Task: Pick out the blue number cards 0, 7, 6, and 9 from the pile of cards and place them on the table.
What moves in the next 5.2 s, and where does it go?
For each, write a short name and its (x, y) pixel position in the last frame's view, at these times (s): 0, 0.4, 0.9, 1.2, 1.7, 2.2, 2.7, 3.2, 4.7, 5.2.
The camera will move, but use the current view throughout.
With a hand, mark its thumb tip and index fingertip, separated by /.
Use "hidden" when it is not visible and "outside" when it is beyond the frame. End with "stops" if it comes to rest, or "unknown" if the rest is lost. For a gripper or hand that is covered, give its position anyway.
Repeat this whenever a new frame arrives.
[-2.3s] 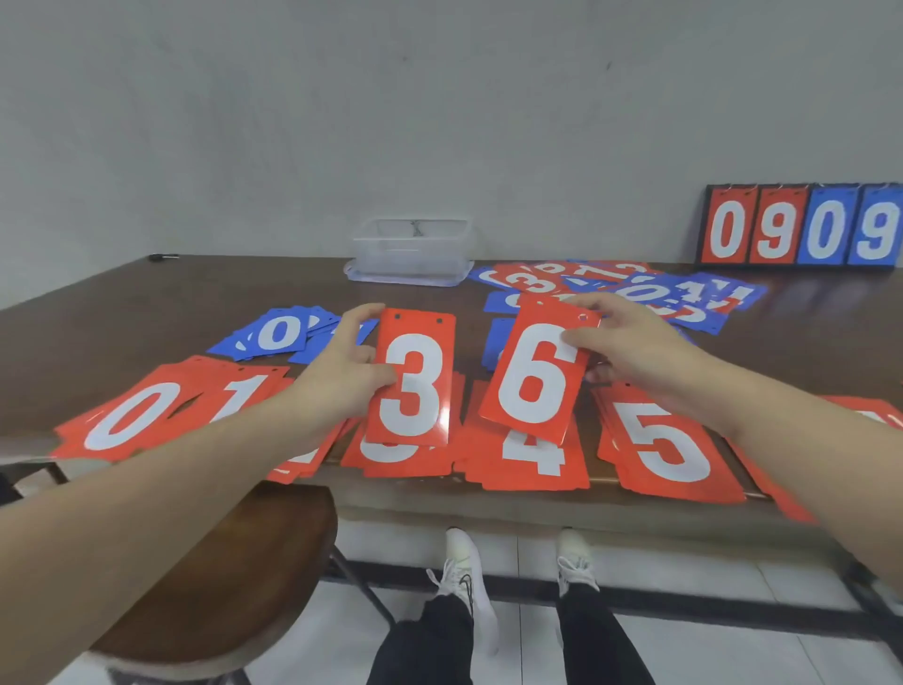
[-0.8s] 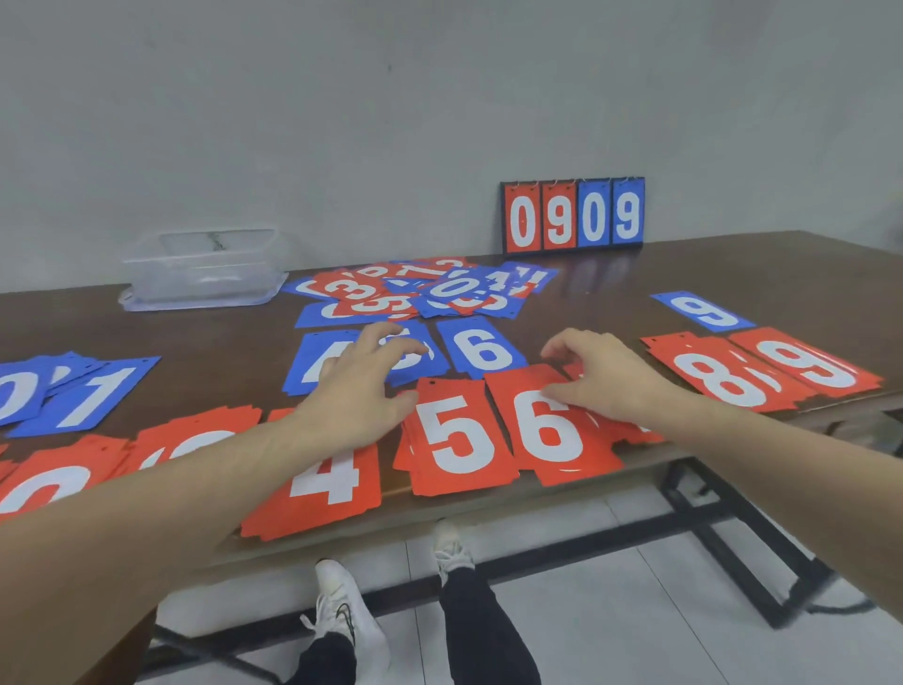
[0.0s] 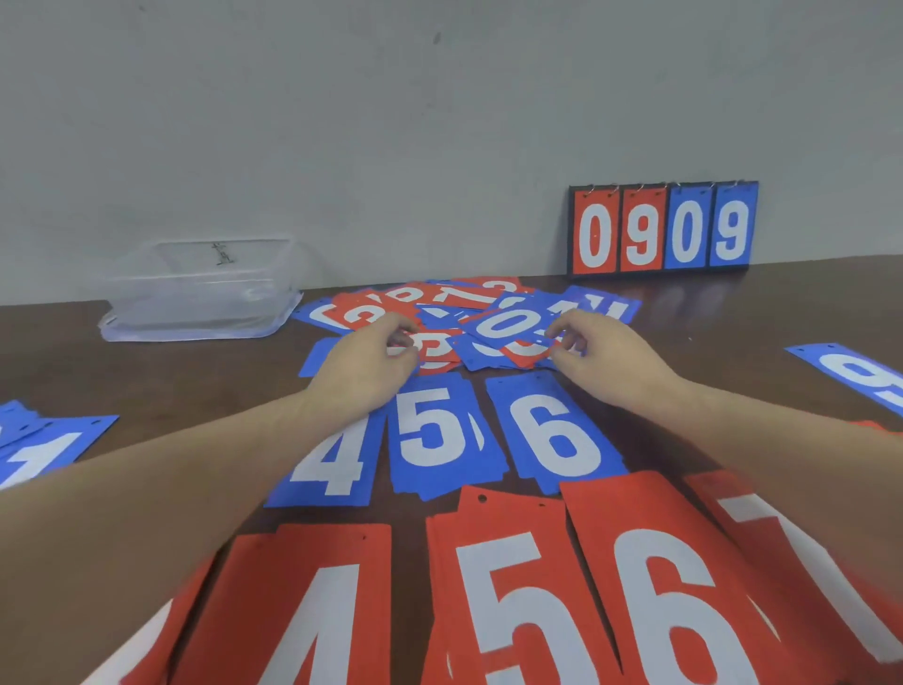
red number 3 card: (360, 314) (379, 316) (386, 312) (390, 298) (415, 308) (406, 330) (308, 344) outside (78, 467) (141, 573)
blue number 0 card: (508, 323) (503, 323) (492, 312) (498, 312) (501, 296) (464, 362) (366, 415) (170, 441) outside outside
left hand: (414, 343)/(417, 328) (395, 318)/(366, 294) (394, 317)/(371, 290) (396, 304)/(374, 276) (402, 332)/(410, 265) (434, 364)/(431, 305) (302, 438)/(251, 304) outside outside outside/(22, 493)
right hand: (553, 347)/(547, 338) (489, 330)/(523, 302) (492, 336)/(518, 287) (503, 334)/(516, 289) (508, 327)/(520, 269) (477, 421)/(461, 317) (403, 404)/(417, 326) (185, 393)/(180, 372) (183, 372)/(175, 364) (284, 437)/(270, 411)

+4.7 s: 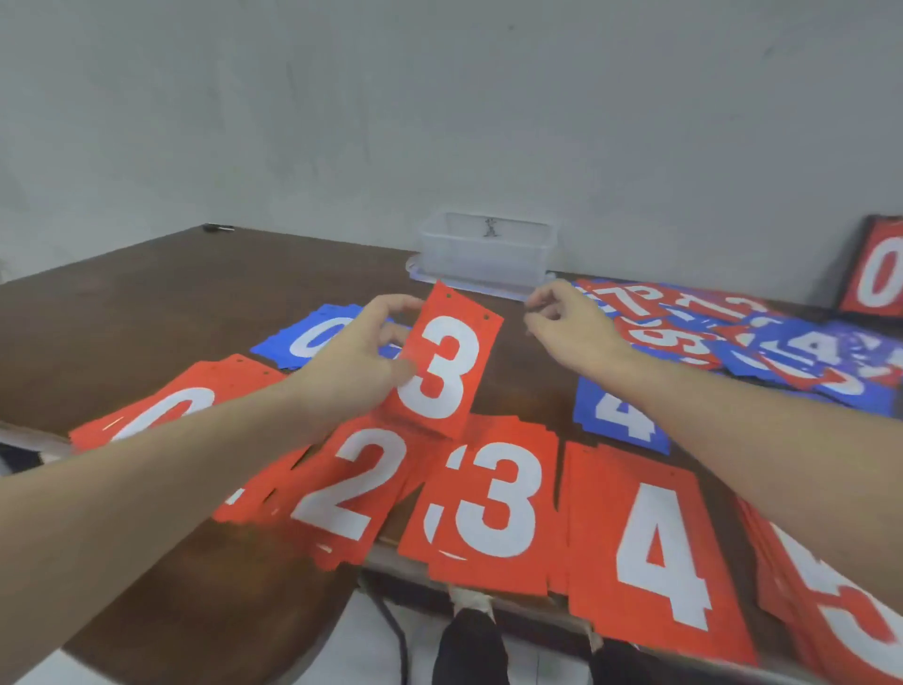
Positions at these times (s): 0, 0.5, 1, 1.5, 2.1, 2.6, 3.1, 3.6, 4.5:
red number 3 card: (442, 363) (477, 450) (479, 486) stops
red number 7 card: (621, 299) (621, 299) (621, 299) (621, 299) (639, 308) (644, 322) (650, 299) (708, 292) (647, 350)
blue number 4 card: (814, 346) (814, 346) (814, 346) (814, 347) (813, 347) (816, 360) (849, 346) (900, 323) (875, 385)
left hand: (416, 363)/(430, 311) (471, 482)/(479, 365) (541, 437)/(560, 361) (655, 329)/(659, 306) (655, 315)/(641, 298) (666, 326)/(662, 288) (680, 301)/(667, 257) (723, 322)/(718, 234) (662, 365)/(668, 314)
right hand: (529, 314)/(525, 307) (644, 380)/(636, 357) (695, 373)/(683, 348) (791, 345)/(795, 325) (828, 342)/(818, 345) (807, 366)/(818, 330) (825, 358)/(863, 297) (891, 363)/outside outside

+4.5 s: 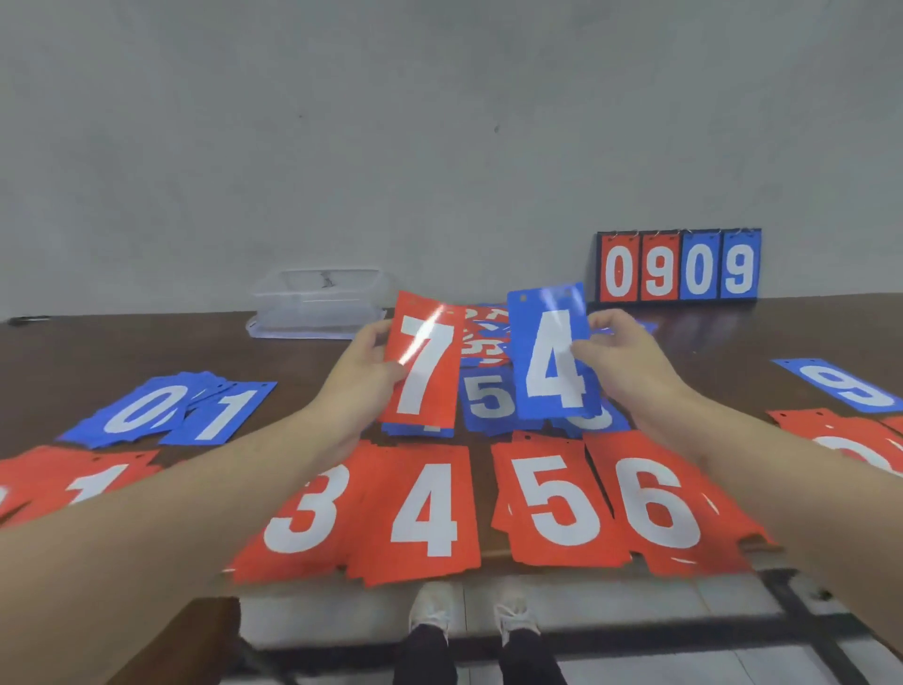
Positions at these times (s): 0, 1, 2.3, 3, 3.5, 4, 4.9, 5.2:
red number 7 card: (425, 360) (456, 397) (737, 501) stops
blue number 4 card: (553, 353) (544, 352) (562, 389) (424, 420) stops
blue number 6 card: (416, 323) (416, 323) (416, 323) (416, 323) (440, 324) (442, 331) (456, 300) (481, 311)
left hand: (411, 369)/(412, 330) (419, 373)/(414, 345) (471, 362)/(490, 350) (408, 352)/(420, 345) (448, 322)/(444, 311) (463, 333)/(440, 311) (446, 309)/(462, 300) (462, 332)/(484, 305)
right hand: (575, 346)/(579, 334) (568, 324)/(570, 297) (583, 355)/(585, 334) (464, 366)/(467, 352) (548, 334)/(559, 317) (541, 345)/(553, 325) (540, 347)/(549, 315) (542, 320)/(546, 286)

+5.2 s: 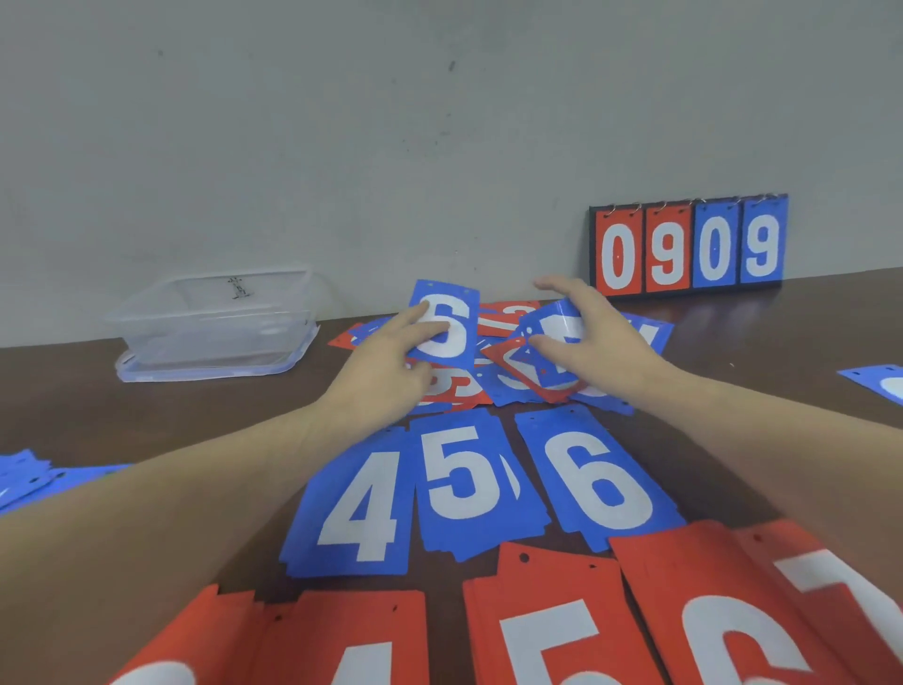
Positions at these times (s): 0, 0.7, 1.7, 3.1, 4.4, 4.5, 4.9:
blue number 6 card: (443, 326) (388, 424) (579, 435) (585, 468) stops
blue number 7 card: (553, 336) (588, 430) (753, 433) (735, 466) stops
red number 7 card: (417, 345) (417, 345) (417, 345) (429, 324) (454, 327) (459, 335) (467, 356)
blue number 7 card: hidden hidden (588, 350) (538, 323) (566, 319) (567, 317) (602, 354)
left hand: (416, 363)/(446, 319) (341, 423)/(365, 346) (557, 435)/(526, 352) (444, 326)/(422, 309) (433, 375)/(419, 263) (434, 388)/(409, 271) (439, 413)/(457, 355)
right hand: (532, 338)/(534, 287) (585, 331)/(561, 349) (726, 375)/(729, 361) (535, 325)/(555, 301) (520, 318)/(555, 282) (527, 310)/(549, 296) (604, 310)/(591, 324)

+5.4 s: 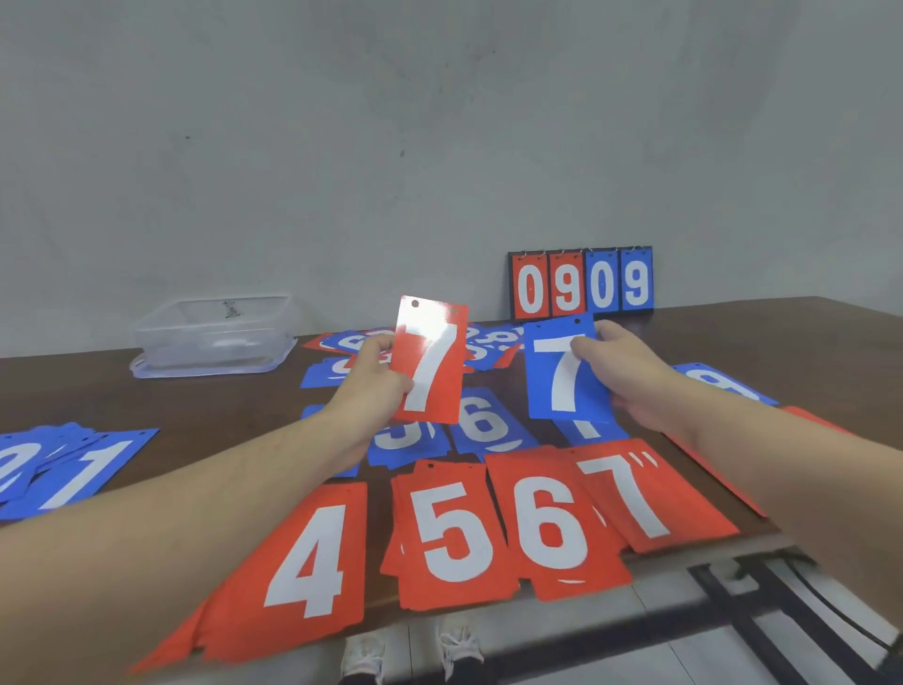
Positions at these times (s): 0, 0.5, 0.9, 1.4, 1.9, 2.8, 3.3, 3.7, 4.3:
red number 7 card: (429, 360) (533, 380) (559, 376) (553, 410) (617, 480) (644, 490) stops
blue number 7 card: (563, 369) (658, 415) (611, 395) (597, 408) (566, 410) stops
blue number 6 card: (350, 340) (350, 340) (350, 340) (350, 340) (350, 340) (350, 340) (371, 350) (380, 356) (390, 347)
left hand: (408, 383)/(410, 344) (515, 393)/(505, 344) (551, 391)/(511, 315) (533, 388)/(519, 358) (612, 466)/(594, 425) (394, 355)/(396, 350) (363, 349)/(362, 338) (371, 349)/(357, 329) (376, 345)/(360, 315)
right hand: (571, 338)/(568, 339) (657, 387)/(651, 375) (607, 378)/(612, 365) (579, 386)/(589, 353) (664, 383)/(655, 353) (507, 365)/(496, 357) (452, 348)/(445, 334) (438, 348)/(446, 329) (431, 352)/(442, 313)

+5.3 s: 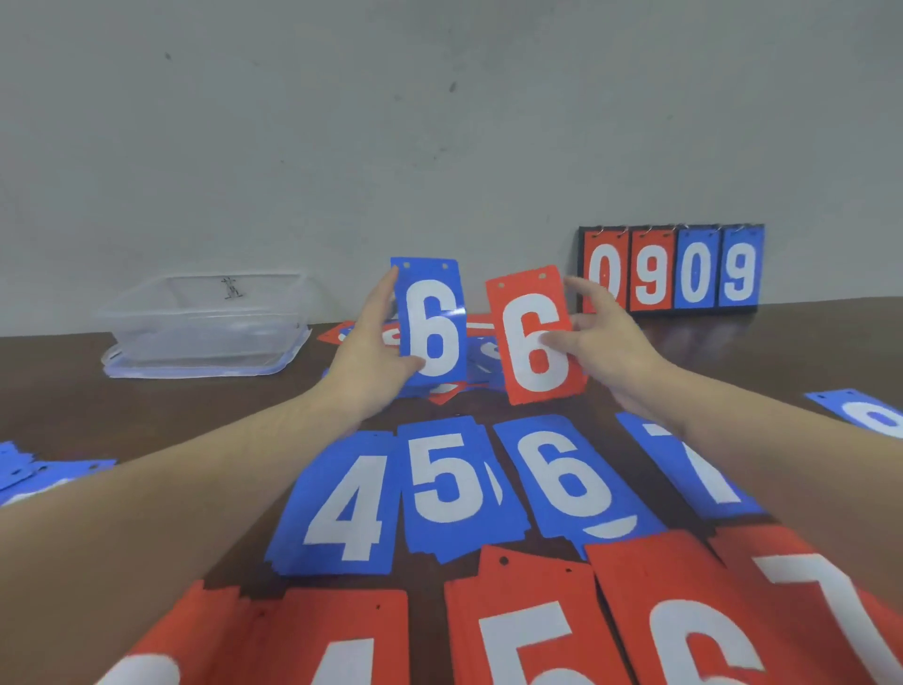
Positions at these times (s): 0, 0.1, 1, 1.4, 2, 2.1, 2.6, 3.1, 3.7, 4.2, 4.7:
blue number 6 card: (430, 323) (426, 327) (527, 447) (564, 440) (566, 462) (572, 456) (567, 473) stops
red number 6 card: (535, 338) (552, 345) (654, 461) (715, 601) (672, 642) (669, 642) (692, 595) stops
red number 6 or 9 card: hidden hidden (413, 336) (413, 336) (413, 336) (413, 336) (413, 336) (413, 336) (424, 341) (426, 356) (418, 335)
blue number 9 card: hidden hidden hidden hidden (516, 349) (516, 349) (516, 349) (516, 349) (506, 347) (502, 349) (496, 340)
left hand: (418, 362)/(396, 270) (415, 364)/(391, 272) (477, 456)/(489, 448) (513, 436)/(524, 417) (533, 454)/(501, 380) (537, 452)/(513, 378) (534, 450)/(527, 419) (444, 382)/(441, 367) (414, 347)/(403, 328) (431, 350)/(403, 326) (416, 341)/(400, 297)
right hand: (543, 338)/(563, 286) (559, 339)/(564, 311) (675, 444)/(673, 440) (752, 593)/(800, 603) (729, 652)/(689, 612) (725, 649)/(692, 608) (688, 525)/(664, 510) (566, 400)/(554, 390) (492, 348)/(515, 327) (490, 355)/(513, 328) (495, 362)/(502, 298)

